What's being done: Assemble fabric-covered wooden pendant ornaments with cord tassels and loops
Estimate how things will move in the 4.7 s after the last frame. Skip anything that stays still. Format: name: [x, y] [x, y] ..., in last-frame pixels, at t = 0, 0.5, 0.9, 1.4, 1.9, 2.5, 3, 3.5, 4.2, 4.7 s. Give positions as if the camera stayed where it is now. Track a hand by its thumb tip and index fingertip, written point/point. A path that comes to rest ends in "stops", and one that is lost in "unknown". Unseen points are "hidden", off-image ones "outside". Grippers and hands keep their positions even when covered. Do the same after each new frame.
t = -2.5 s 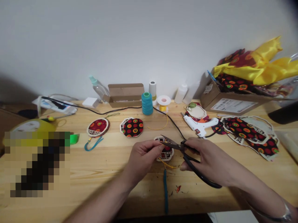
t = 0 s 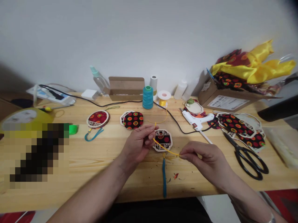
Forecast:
short yellow cord: [163, 147] [162, 143] [162, 143] [165, 146] [165, 149] [164, 150] [162, 142] [165, 138] stops
left hand: [156, 127]/[158, 129] [164, 133]/[166, 134] [165, 135]/[168, 135] [166, 138]/[170, 140] [168, 139]/[170, 144] [169, 139]/[171, 145] [172, 145]/[174, 135] [165, 140]/[171, 136] [170, 143]/[170, 131] [167, 140]/[173, 138]
right hand: [182, 153]/[181, 158] [166, 134]/[165, 136] [167, 134]/[167, 135] [169, 135]/[166, 129] [169, 136]/[168, 139] [171, 138]/[170, 142] [171, 137]/[170, 140] [172, 134]/[171, 137] [171, 135]/[171, 138] [170, 136]/[171, 139]

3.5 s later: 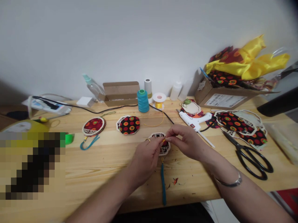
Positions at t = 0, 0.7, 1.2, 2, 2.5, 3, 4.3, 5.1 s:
octagonal wooden lattice pendant with blue tassel: [161, 144] [161, 144] [161, 144] [161, 144] [161, 144] [159, 144] [163, 150] [163, 152]
short yellow cord: [162, 142] [161, 143] [163, 143] [162, 142] [163, 141] [149, 130] [155, 140] [143, 147]
left hand: [161, 145]/[168, 139] [166, 148]/[166, 134] [163, 145]/[169, 142] [163, 143]/[163, 147] [163, 143]/[162, 148] [149, 130]/[150, 131] [158, 140]/[157, 149] [142, 148]/[144, 148]
right hand: [168, 137]/[168, 141] [168, 139]/[168, 142] [167, 140]/[167, 143] [165, 142]/[165, 146] [166, 139]/[166, 145] [163, 148]/[161, 131] [170, 135]/[161, 128] [179, 160]/[182, 138]

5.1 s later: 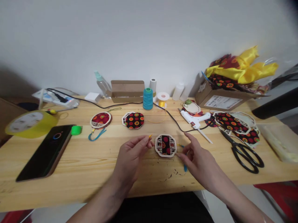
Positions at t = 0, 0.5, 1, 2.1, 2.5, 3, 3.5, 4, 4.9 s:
octagonal wooden lattice pendant with blue tassel: [165, 146] [164, 144] [163, 141] [166, 138] [167, 136] [167, 139] [169, 141] [168, 141] [168, 138]
short yellow cord: [150, 138] [152, 142] [161, 145] [153, 146] [160, 141] [166, 152] [159, 162] [167, 148] [165, 145]
left hand: [149, 138]/[151, 138] [152, 143]/[153, 149] [159, 145]/[162, 152] [151, 148]/[155, 153] [158, 142]/[161, 145] [164, 152]/[168, 153] [156, 158]/[163, 160] [165, 149]/[168, 147] [162, 147]/[165, 143]
right hand: [180, 152]/[183, 133] [183, 146]/[177, 135] [174, 135]/[168, 129] [166, 145]/[168, 129] [171, 139]/[168, 129] [171, 143]/[168, 130] [174, 147]/[169, 133] [173, 148]/[170, 133] [169, 147]/[169, 130]

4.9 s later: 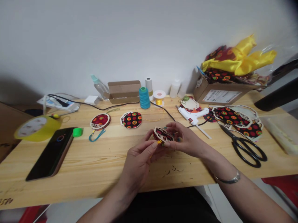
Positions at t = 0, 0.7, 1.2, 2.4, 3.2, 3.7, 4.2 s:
black scissors: [243, 146] [243, 146] [243, 146] [251, 146] hidden hidden [246, 146]
white hot glue gun: [193, 116] [193, 116] [193, 116] [193, 116] [189, 116] [211, 114] [207, 122]
octagonal wooden lattice pendant with blue tassel: [163, 135] [162, 138] [165, 140] [164, 140] [163, 139] [162, 139] [161, 142]
short yellow cord: [160, 142] [161, 145] [160, 143] [158, 143] [156, 143] [155, 143] [155, 147]
left hand: [157, 144]/[159, 140] [158, 146]/[163, 143] [157, 145]/[161, 144] [155, 143]/[159, 142] [153, 143]/[157, 143] [153, 142]/[156, 141] [152, 146]/[155, 147]
right hand: [165, 144]/[165, 128] [166, 146]/[164, 130] [170, 139]/[168, 127] [253, 149]/[252, 144] [196, 115]/[187, 112] [208, 120]/[204, 110] [201, 125]/[199, 119]

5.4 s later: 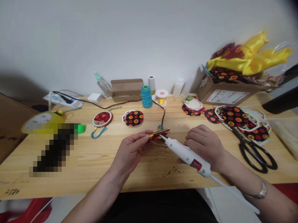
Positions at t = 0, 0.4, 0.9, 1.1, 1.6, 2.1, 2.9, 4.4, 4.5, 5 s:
white hot glue gun: [188, 157] [186, 157] [186, 157] [185, 158] [186, 159] [186, 159] [186, 158] [191, 155] [198, 150] [194, 124]
octagonal wooden lattice pendant with blue tassel: [160, 136] [160, 136] [160, 137] [160, 137] [159, 137] [159, 138] [159, 137] [158, 138] [159, 138] [166, 140]
short yellow cord: [151, 135] [151, 135] [151, 136] [151, 136] [150, 137] [150, 136] [150, 136] [150, 136] [150, 137] [156, 146]
left hand: [149, 136]/[151, 134] [150, 136]/[151, 134] [149, 137]/[151, 136] [149, 137]/[151, 136] [149, 137]/[151, 136] [149, 137]/[151, 135] [148, 137]/[151, 135] [148, 137]/[150, 135] [148, 137]/[150, 135] [154, 143]/[156, 142]
right hand: [185, 150]/[189, 149] [184, 149]/[188, 150] [183, 150]/[189, 151] [184, 150]/[189, 152] [184, 150]/[191, 152] [184, 149]/[191, 151] [184, 149]/[191, 151] [184, 150]/[196, 150] [186, 147]/[197, 146] [180, 127]/[180, 133]

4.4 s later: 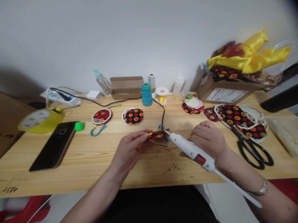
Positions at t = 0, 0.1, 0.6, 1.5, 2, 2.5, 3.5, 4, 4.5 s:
white hot glue gun: [192, 151] [200, 146] [194, 120] [191, 121] [191, 120] [192, 121] [196, 120] [196, 121] [197, 122]
octagonal wooden lattice pendant with blue tassel: [159, 136] [159, 135] [167, 137] [174, 135] [172, 132] [171, 131] stops
short yellow cord: [150, 134] [150, 134] [157, 143] [163, 144] [163, 142] [161, 147] [159, 151] stops
left hand: [149, 135]/[151, 132] [149, 134]/[151, 132] [154, 140]/[157, 139] [162, 141]/[167, 141] [163, 139]/[166, 136] [162, 138]/[166, 134] [162, 138]/[165, 134] [161, 136]/[164, 134] [160, 136]/[162, 137]
right hand: [184, 147]/[196, 147] [186, 144]/[197, 143] [180, 125]/[180, 131] [178, 129]/[179, 128] [177, 127]/[179, 126] [177, 128]/[180, 128] [178, 127]/[185, 128] [178, 126]/[186, 130] [178, 127]/[185, 132]

